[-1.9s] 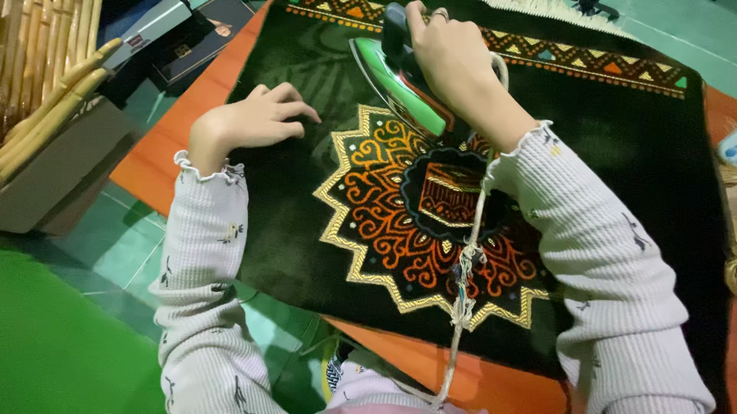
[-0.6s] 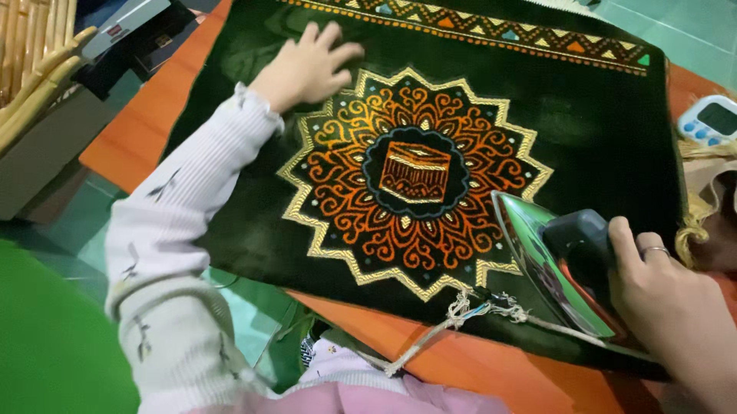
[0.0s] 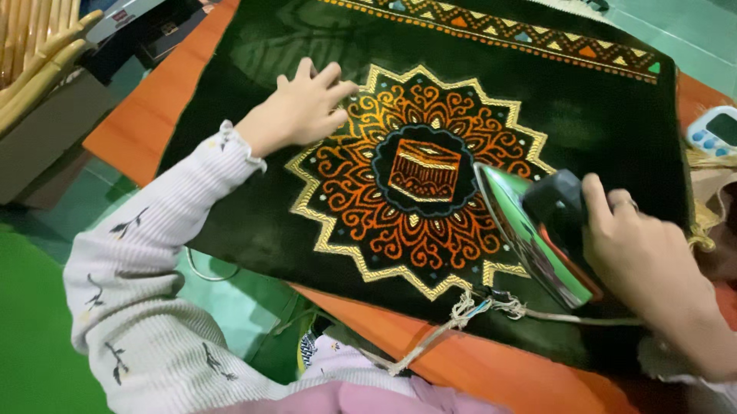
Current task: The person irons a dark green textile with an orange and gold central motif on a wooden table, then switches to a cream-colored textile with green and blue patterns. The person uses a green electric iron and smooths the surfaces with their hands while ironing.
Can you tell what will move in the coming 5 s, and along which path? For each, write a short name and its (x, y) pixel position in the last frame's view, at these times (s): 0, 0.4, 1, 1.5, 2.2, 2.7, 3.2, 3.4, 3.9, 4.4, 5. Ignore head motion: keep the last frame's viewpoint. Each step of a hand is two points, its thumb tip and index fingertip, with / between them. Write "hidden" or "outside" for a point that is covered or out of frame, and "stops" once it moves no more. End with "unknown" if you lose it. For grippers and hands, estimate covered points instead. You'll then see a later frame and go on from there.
green electric iron: (544, 236) (494, 154) (454, 64) (506, 151) (566, 251) (523, 215) (436, 169) (382, 152) (344, 72) (397, 108) (461, 152)
left hand: (341, 115)/(351, 89) (332, 177)/(344, 141) (312, 253)/(336, 212) (347, 92)/(367, 73) (322, 83)/(330, 52) (301, 161)/(313, 124) (320, 206)/(319, 157) (326, 209)/(318, 155) (332, 214)/(332, 167) (333, 209)/(332, 166) (324, 203)/(329, 155)
right hand: (601, 223)/(598, 181) (541, 126)/(535, 95) (496, 35)/outside (556, 135)/(559, 99) (629, 254)/(633, 214) (585, 206)/(575, 166) (481, 148)/(457, 107) (418, 130)/(394, 92) (368, 25)/(356, 3) unknown

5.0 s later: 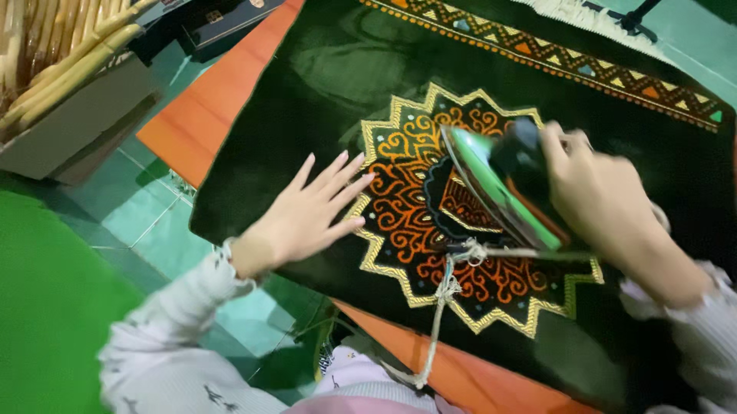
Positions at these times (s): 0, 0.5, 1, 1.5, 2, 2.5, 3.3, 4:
green electric iron: (507, 184) (595, 311) (653, 333) (671, 333) (685, 352) (657, 347) (632, 210) (631, 111)
left hand: (360, 224)/(370, 175) (388, 85)/(401, 50) (508, 100)/(491, 47) (677, 213)/(695, 154) (636, 188)/(681, 163) (518, 137)/(547, 100) (503, 139)/(531, 99) (502, 142)/(531, 102)
right hand: (566, 167)/(558, 130) (684, 325)/(682, 296) outside outside outside outside (679, 209)/(730, 163) (657, 100)/(680, 86)

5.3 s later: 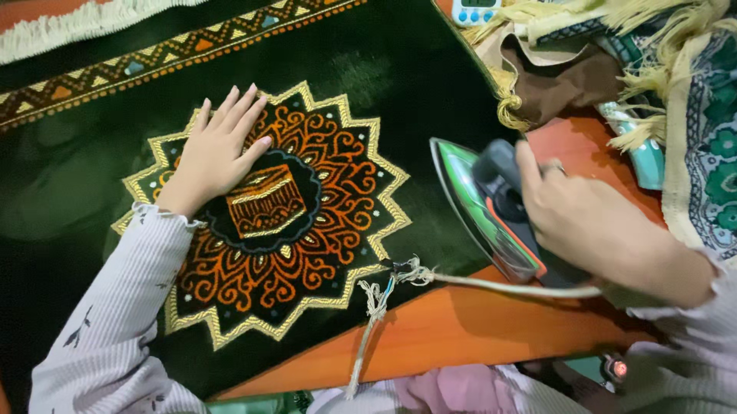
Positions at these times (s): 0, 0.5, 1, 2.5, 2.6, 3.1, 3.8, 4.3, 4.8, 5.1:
green electric iron: (489, 209) (398, 98) (358, 39) (623, 130) (660, 118) (683, 125) outside stops
dark green mat with orange and gold motif: (265, 201) (265, 201) (265, 201) (265, 201) (265, 201) (265, 201) (241, 229) (190, 224) (160, 208) (154, 218)
left hand: (268, 143)/(262, 96) (267, 144)/(261, 100) (264, 143)/(256, 99) (311, 187)/(303, 133) (324, 196)/(315, 140) (414, 211)/(410, 150) (412, 238)/(427, 182) (374, 255)/(376, 218) (406, 233)/(409, 177) (360, 205)/(368, 161)
right hand: (553, 205)/(531, 145) (418, 73)/(419, 26) (370, 1)/outside (631, 152)/(690, 130) (659, 151)/outside (654, 167)/(680, 151) outside (510, 271)/(508, 248) (439, 262)/(423, 206) (437, 286)/(422, 237)

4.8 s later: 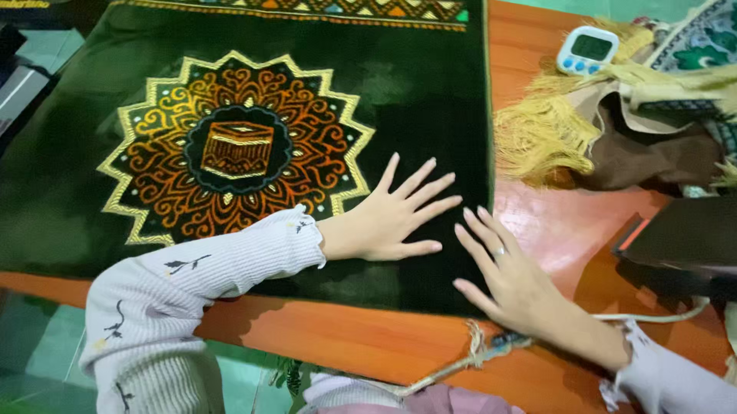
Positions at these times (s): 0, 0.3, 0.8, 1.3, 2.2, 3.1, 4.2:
dark green mat with orange and gold motif: (237, 151) (230, 159) (222, 157) (246, 149) (237, 142) (105, 119) hidden
left hand: (436, 249)/(457, 199) (402, 208)/(423, 171) (362, 136)/(356, 89) (363, 137)/(368, 93) (140, 173)/(139, 127) (323, 187)/(321, 130) (215, 117)/(183, 82)
right hand: (458, 287)/(461, 228) (449, 309)/(450, 257) (401, 276)/(382, 218) (388, 289)/(370, 226) (431, 240)/(420, 207) (424, 244)/(415, 211) (441, 242)/(437, 204)

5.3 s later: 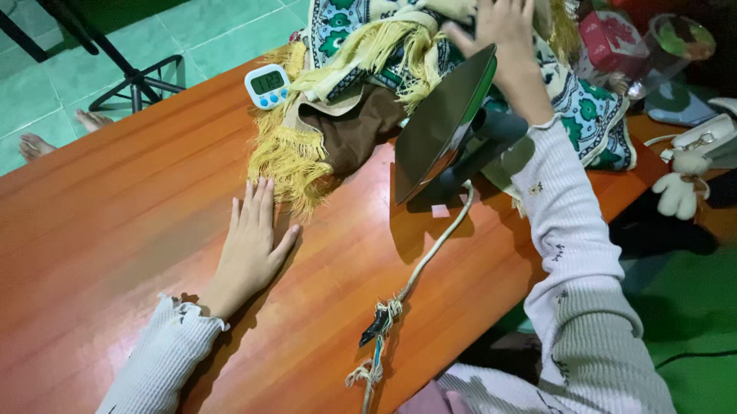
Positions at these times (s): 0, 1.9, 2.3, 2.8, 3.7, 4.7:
cream mat with green and blue floral border: hidden (283, 125) (280, 243) (121, 205) (238, 306) (176, 325)
left hand: (297, 227)/(265, 181) (163, 301)/(105, 254) (123, 363)/(120, 309) outside (138, 244)/(112, 219) (129, 291)/(94, 250)

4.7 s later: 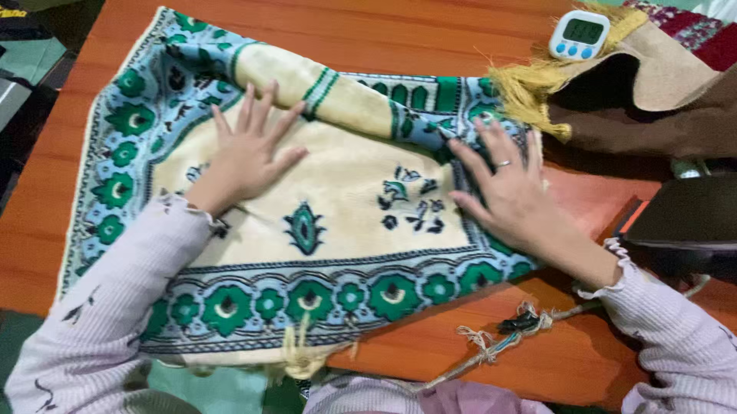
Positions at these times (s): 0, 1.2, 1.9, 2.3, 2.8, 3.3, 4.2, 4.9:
cream mat with green and blue floral border: (305, 201) (288, 156) (302, 123) (305, 136) (331, 159) (324, 145) (333, 143) (336, 166)
left hand: (303, 154)/(300, 105) (296, 40)/(281, 18) (264, 89)/(244, 49) (260, 125)/(245, 86) (428, 116)/(439, 94) (472, 26)/outside (397, 122)/(385, 77) (433, 267)/(443, 207)
right hand: (453, 198)/(458, 144) (449, 276)/(448, 214) (441, 234)/(440, 184) (460, 298)/(443, 240) (514, 242)/(511, 217) (509, 249)/(493, 218) (543, 286)/(529, 267) outside

